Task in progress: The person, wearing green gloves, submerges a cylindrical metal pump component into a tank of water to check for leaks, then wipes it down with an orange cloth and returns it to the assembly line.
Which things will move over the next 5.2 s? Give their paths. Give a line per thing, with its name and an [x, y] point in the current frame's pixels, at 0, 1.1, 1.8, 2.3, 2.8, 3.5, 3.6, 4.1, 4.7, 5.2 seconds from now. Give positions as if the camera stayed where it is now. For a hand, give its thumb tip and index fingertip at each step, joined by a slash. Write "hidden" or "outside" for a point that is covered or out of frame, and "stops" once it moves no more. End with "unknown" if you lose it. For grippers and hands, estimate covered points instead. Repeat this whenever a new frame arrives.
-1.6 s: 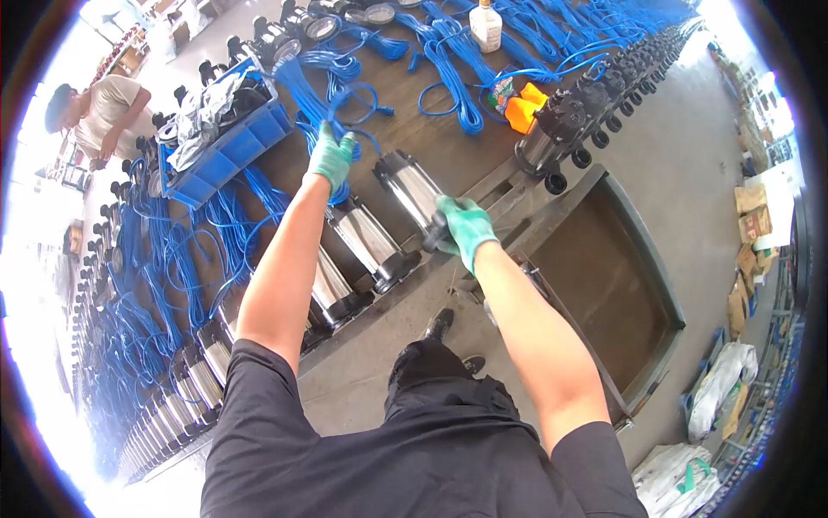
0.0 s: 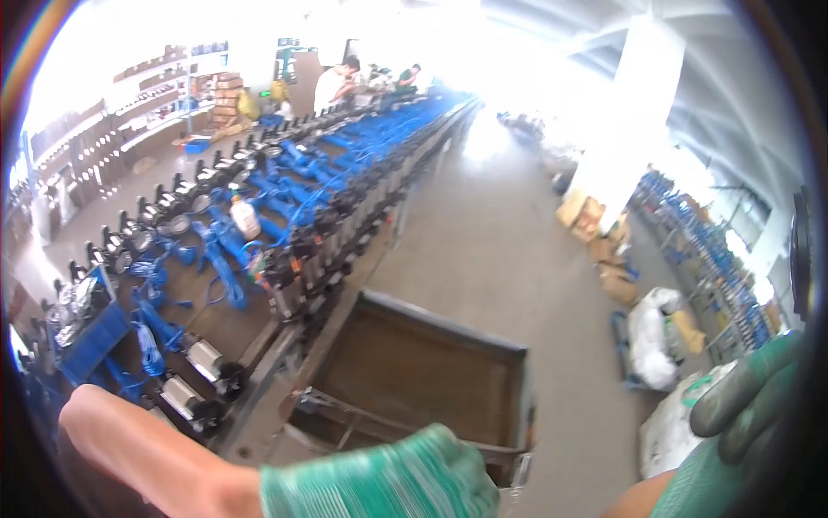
metal water tank cart: [417, 386] [417, 386] [417, 386] [417, 386] [412, 399] [417, 367] [416, 362] [428, 332] [434, 322] [436, 314]
left hand: [382, 498]/[410, 479] [516, 499]/[552, 426] [241, 354]/[235, 326] [356, 392]/[349, 383] [358, 385]/[345, 391] [373, 344]/[360, 352] [377, 337]/[364, 346] [393, 299]/[383, 307] [401, 293]/[393, 300] [403, 293]/[394, 301]
right hand: outside [705, 476]/[733, 419] [612, 480]/[639, 441] [505, 407]/[510, 409] [474, 428]/[475, 433] [483, 384]/[482, 390] [485, 377]/[484, 382] [494, 337]/[498, 344] [498, 328]/[502, 336] [495, 330]/[496, 335]

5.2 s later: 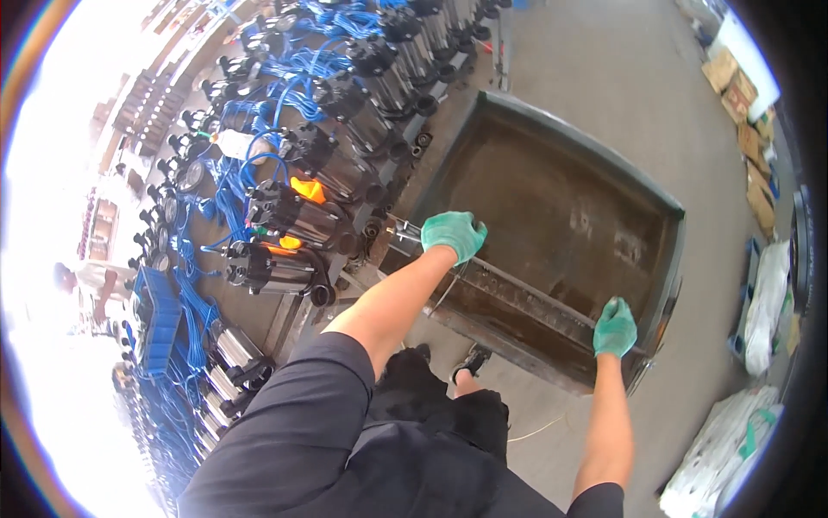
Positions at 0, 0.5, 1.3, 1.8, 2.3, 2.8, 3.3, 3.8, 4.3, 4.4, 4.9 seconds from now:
green and blue plastic packet: [263, 236] [263, 236] [282, 209] [250, 281] [309, 336] [345, 360] [354, 365] [346, 363] [358, 380] [349, 389] [332, 388]
left hand: [482, 225]/[470, 230] [401, 284]/[395, 265] [266, 214]/[262, 211] [219, 277]/[212, 267] [273, 321]/[292, 306] [299, 374]/[329, 350] [305, 386]/[325, 366] [327, 400]/[344, 312] [387, 374]/[417, 355] [383, 367]/[413, 363] [372, 399]/[402, 389]
right hand: [615, 299]/[617, 300] [620, 296]/[626, 297] [578, 331]/[576, 335] [282, 310]/[262, 270] [344, 356]/[343, 342] [396, 371]/[406, 358] [440, 352]/[447, 340] [404, 397]/[427, 380] [417, 415]/[430, 382] [408, 421]/[421, 388] [379, 411]/[393, 384]

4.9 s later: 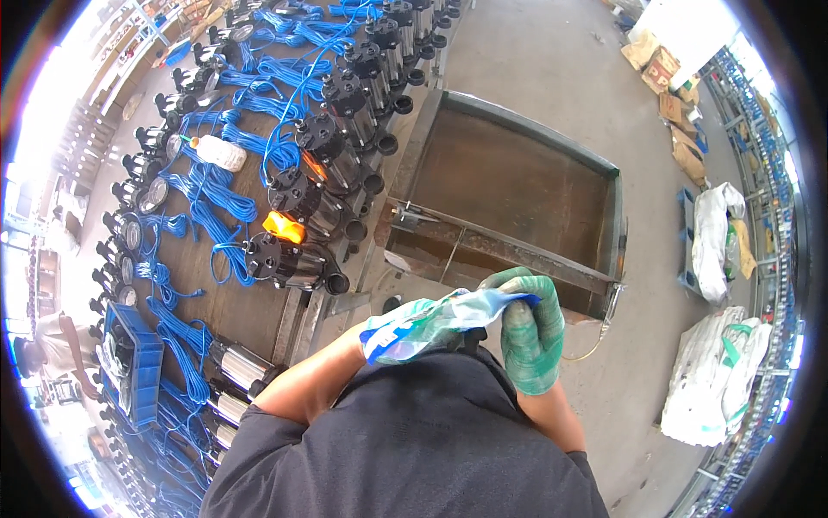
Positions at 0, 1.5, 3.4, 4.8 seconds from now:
green and blue plastic packet: [440, 324] [443, 349] [502, 476] hidden
left hand: [455, 337]/[474, 321] [466, 352]/[478, 338] [434, 466]/[492, 409] [604, 512]/[568, 490]
right hand: [504, 311]/[502, 290] [483, 345]/[488, 316] [612, 481]/[550, 405] outside

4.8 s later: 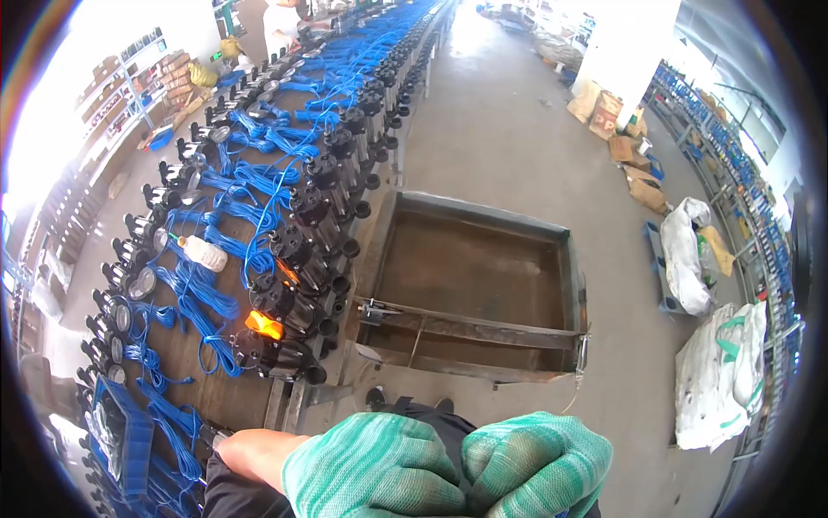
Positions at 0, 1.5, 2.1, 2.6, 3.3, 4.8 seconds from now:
green and blue plastic packet: hidden [445, 410] [513, 513] [432, 484] [420, 437] [506, 434]
left hand: [498, 499]/[474, 488] [420, 418]/[422, 381] outside/[428, 509] [497, 480]/[465, 475] [448, 438]/[431, 430] [499, 451]/[505, 442]
right hand: outside [454, 434]/[460, 383] outside/[469, 492] outside/[454, 497] [445, 457]/[452, 445] [525, 442]/[540, 427]

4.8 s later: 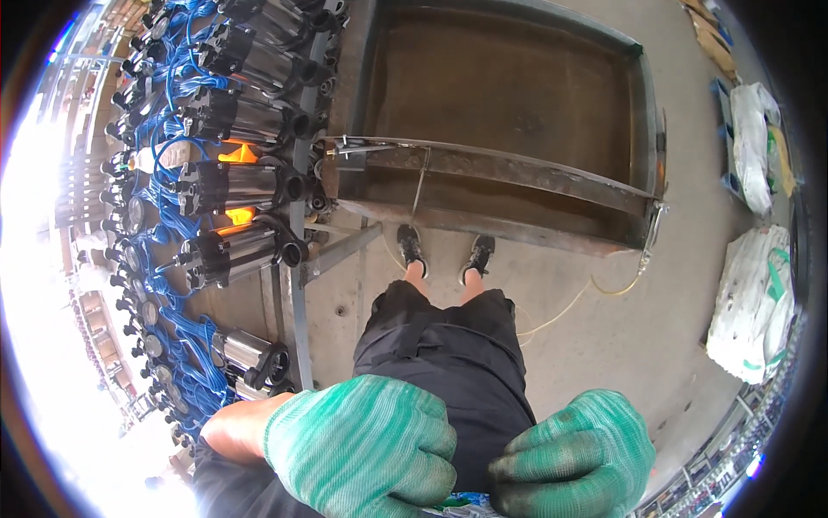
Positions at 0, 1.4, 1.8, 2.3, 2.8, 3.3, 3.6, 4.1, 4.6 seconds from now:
green and blue plastic packet: [466, 506] hidden hidden hidden [552, 456] [511, 423] [509, 376] [527, 384] [539, 456]
left hand: outside [547, 495]/[538, 475] [556, 476]/[544, 460] [529, 511]/[534, 512] [500, 455]/[506, 460] [486, 435]/[502, 391] [492, 382]/[503, 356] [504, 383]/[518, 361] [515, 463]/[525, 433]
right hand: outside outside/[596, 501] [542, 517]/[571, 490] [582, 516]/[604, 492] [575, 479]/[603, 445] [533, 407]/[533, 376] [515, 381]/[518, 344] [532, 380]/[537, 362] [561, 443]/[556, 440]

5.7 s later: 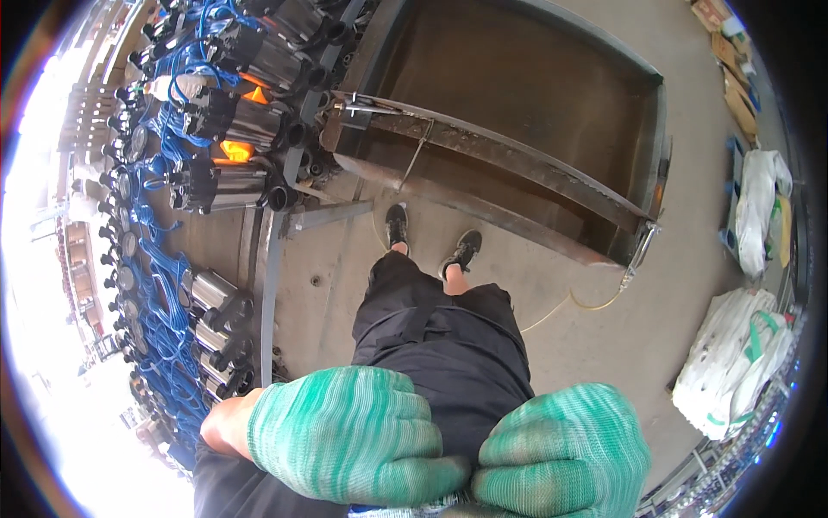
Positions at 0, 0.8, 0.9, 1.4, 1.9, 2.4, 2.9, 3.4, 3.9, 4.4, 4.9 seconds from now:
green and blue plastic packet: [420, 509] [331, 426] [312, 419] [140, 424] hidden hidden hidden [369, 243] [329, 277] [367, 252] [376, 252]
left hand: [403, 485]/[451, 466] [341, 419]/[348, 388] [322, 409]/[326, 380] [148, 436]/[92, 402] unknown
right hand: [444, 510]/[448, 514] [340, 454]/[316, 436] [312, 433]/[289, 416] [180, 498]/outside unknown

